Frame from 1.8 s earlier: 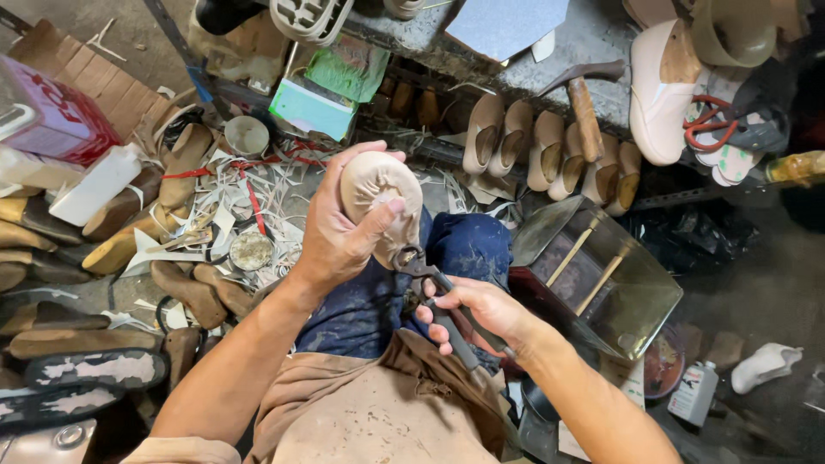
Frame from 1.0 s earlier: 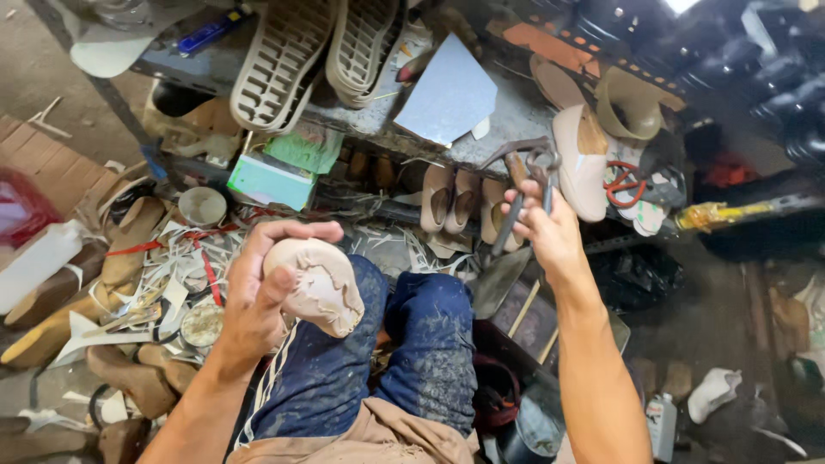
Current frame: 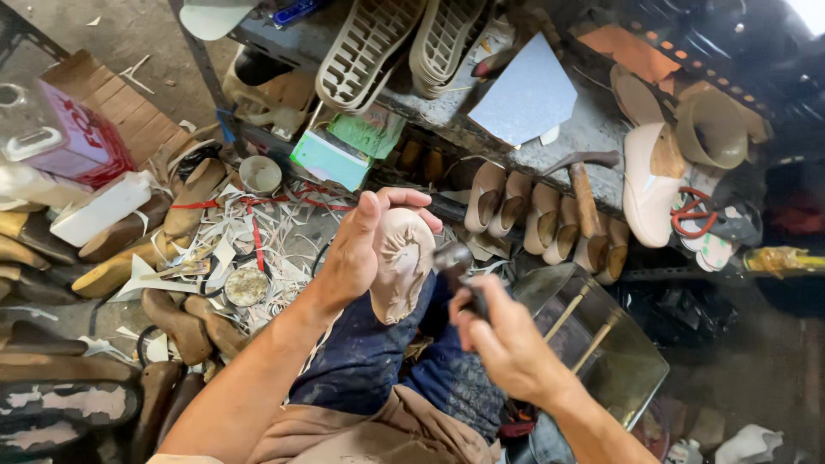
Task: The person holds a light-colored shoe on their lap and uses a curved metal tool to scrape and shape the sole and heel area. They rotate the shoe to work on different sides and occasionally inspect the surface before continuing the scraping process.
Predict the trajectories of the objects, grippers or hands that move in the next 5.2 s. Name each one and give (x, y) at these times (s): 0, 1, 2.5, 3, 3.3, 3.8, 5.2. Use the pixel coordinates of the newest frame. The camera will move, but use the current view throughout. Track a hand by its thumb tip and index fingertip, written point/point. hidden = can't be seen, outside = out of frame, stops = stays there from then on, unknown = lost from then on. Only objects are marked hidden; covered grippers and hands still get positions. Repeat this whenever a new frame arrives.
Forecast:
beige slip-on shoe on wooden last: (400, 264) (424, 254) (414, 316) (417, 321) (416, 322) (422, 322) (454, 352)
black metal pincers: (467, 286) (490, 330) (606, 168) stops
curved-head hammer with wooden handle: (581, 183) (581, 183) (583, 182) (595, 358) (569, 350) (573, 339) (605, 423)
left hand: (371, 204)/(428, 211) (410, 239)/(452, 235) (464, 346)/(482, 304) (490, 343)/(473, 325) (488, 340)/(473, 328) (487, 340)/(476, 327) (476, 373)/(478, 352)
right hand: (474, 327)/(460, 321) (501, 345)/(489, 338) (580, 193)/(592, 176) (579, 362)/(567, 373) (551, 349)/(547, 325) (548, 328)/(546, 333) (565, 412)/(567, 395)

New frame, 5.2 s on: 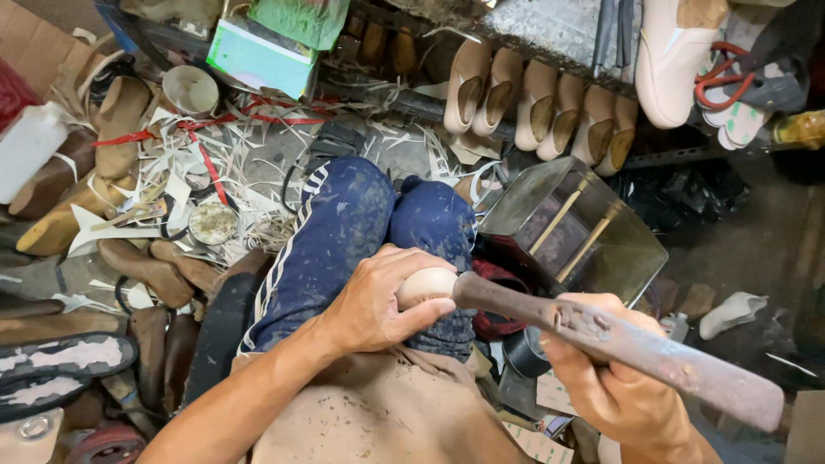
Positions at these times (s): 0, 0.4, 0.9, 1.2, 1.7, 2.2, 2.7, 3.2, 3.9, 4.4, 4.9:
beige slip-on shoe on wooden last: (424, 289) (414, 293) (407, 286) (404, 281) (402, 296) (400, 301) (402, 293) (393, 254) (417, 249) (392, 255) (389, 253)
curved-head hammer with wooden handle: (599, 340) (507, 308) (526, 287) (537, 279) (568, 259) (482, 258) (533, 262) (444, 347) stops
red-handled scissors: (726, 76) (726, 76) (726, 76) (726, 76) (726, 76) (726, 76) (726, 76) (726, 76) (700, 79) (789, 98) (565, 309)
left hand: (451, 311)/(453, 284) (446, 314)/(445, 290) (428, 305)/(431, 277) (421, 297)/(425, 273) (429, 271)/(419, 236) (420, 277)/(421, 241) (428, 283)/(420, 242) (450, 268)/(460, 231) (406, 241)/(421, 220) (396, 296)/(429, 226) (415, 299)/(446, 232)
right hand: (553, 348)/(555, 326) (478, 319)/(475, 302) (501, 305)/(513, 333) (509, 288)/(503, 290) (556, 264)/(523, 283) (463, 276)/(460, 260) (515, 273)/(514, 238) (606, 175)/(598, 160) (754, 50)/(780, 63) outside/(821, 92) (522, 318)/(505, 285)

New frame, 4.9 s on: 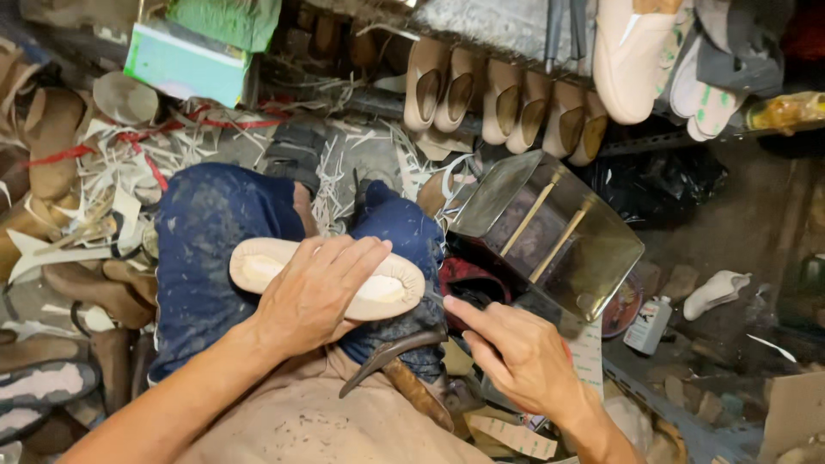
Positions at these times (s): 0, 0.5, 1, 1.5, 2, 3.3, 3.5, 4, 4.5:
beige slip-on shoe on wooden last: (327, 277) (318, 273) (306, 267) (325, 279) (325, 293) (285, 318) (279, 338) (333, 192) (308, 63)
red-handled scissors: (516, 329) (533, 315) (466, 287) (456, 315) (487, 270) (688, 77) stops
left hand: (362, 323)/(386, 253) (355, 289)/(389, 257) (360, 311)/(382, 249) (359, 317)/(392, 255) (360, 324)/(390, 262) (289, 267)/(350, 212) (248, 236)/(353, 218) (335, 279)/(345, 257) (391, 322)/(392, 317)
right hand: (471, 341)/(451, 306) (473, 327)/(441, 308) (446, 299)/(432, 295) (428, 310)/(420, 298) (466, 240)/(465, 242) (474, 277)/(481, 228) (381, 394)/(401, 289) (364, 191)/(356, 191) (316, 79)/(343, 64)

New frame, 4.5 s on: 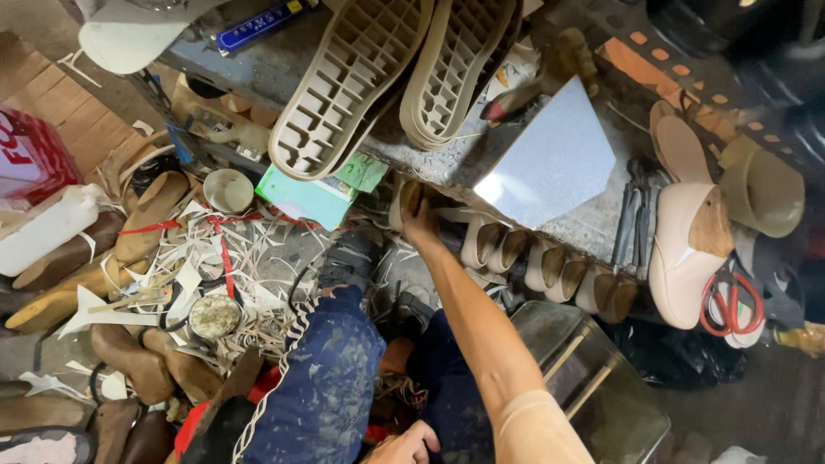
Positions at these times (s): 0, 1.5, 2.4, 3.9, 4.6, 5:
beige slip-on shoe on wooden last: (406, 204) (466, 230) stops
beige slip-on shoe on wooden last: (690, 251) (388, 404) (400, 381) (433, 375) (418, 396) (416, 397)
left hand: outside/(436, 456) (366, 398)/(425, 397) (366, 400)/(407, 379) outside/(403, 367) outside/(438, 440) outside/(435, 438)
right hand: (400, 209)/(422, 197) (462, 456)/(472, 403) outside/(436, 389) outside outside outside

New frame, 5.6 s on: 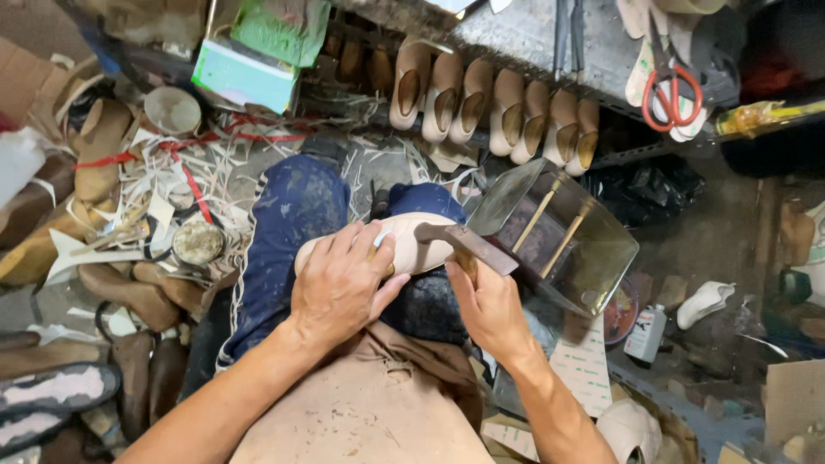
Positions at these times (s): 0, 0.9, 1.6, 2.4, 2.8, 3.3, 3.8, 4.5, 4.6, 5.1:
curved-head hammer with wooden handle: (465, 251) (522, 330) (498, 266) (492, 337) (521, 301) (506, 278) (470, 273) (472, 301) (472, 320) (600, 191)
left hand: (407, 280)/(393, 247) (405, 271)/(381, 243) (409, 279)/(386, 249) (402, 259)/(372, 246) (404, 268)/(376, 253) (404, 272)/(379, 250) (404, 281)/(381, 248) (401, 274)/(376, 254) (400, 272)/(375, 254) (392, 299)/(391, 282)
right hand: (460, 272)/(452, 266) (478, 306)/(469, 302) (453, 271)/(447, 290) (467, 323)/(456, 317) (490, 290)/(483, 277) (487, 274)/(486, 275) (466, 278)/(464, 287) (450, 300)/(456, 312) (446, 305)/(449, 316) (565, 187)/(576, 166)

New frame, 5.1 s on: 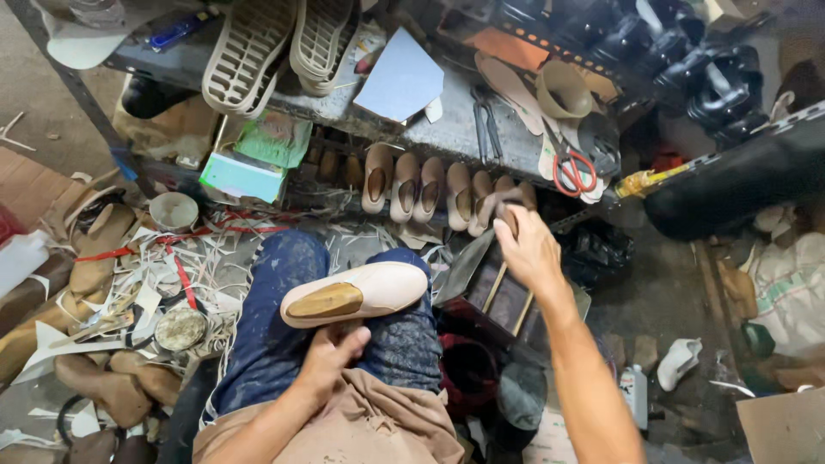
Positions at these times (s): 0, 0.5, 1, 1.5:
beige slip-on shoe on wooden last: (355, 294) (331, 272) (326, 286) (331, 275)
curved-head hammer with wooden handle: (508, 214) (490, 143) (480, 150) (480, 150)
left hand: (366, 338)/(365, 326) (296, 244)/(356, 241) (278, 260)/(350, 256) (335, 298)/(322, 252)
right hand: (498, 229)/(507, 216) (494, 172)/(508, 150) (403, 309)/(402, 300) (392, 325)/(364, 329)

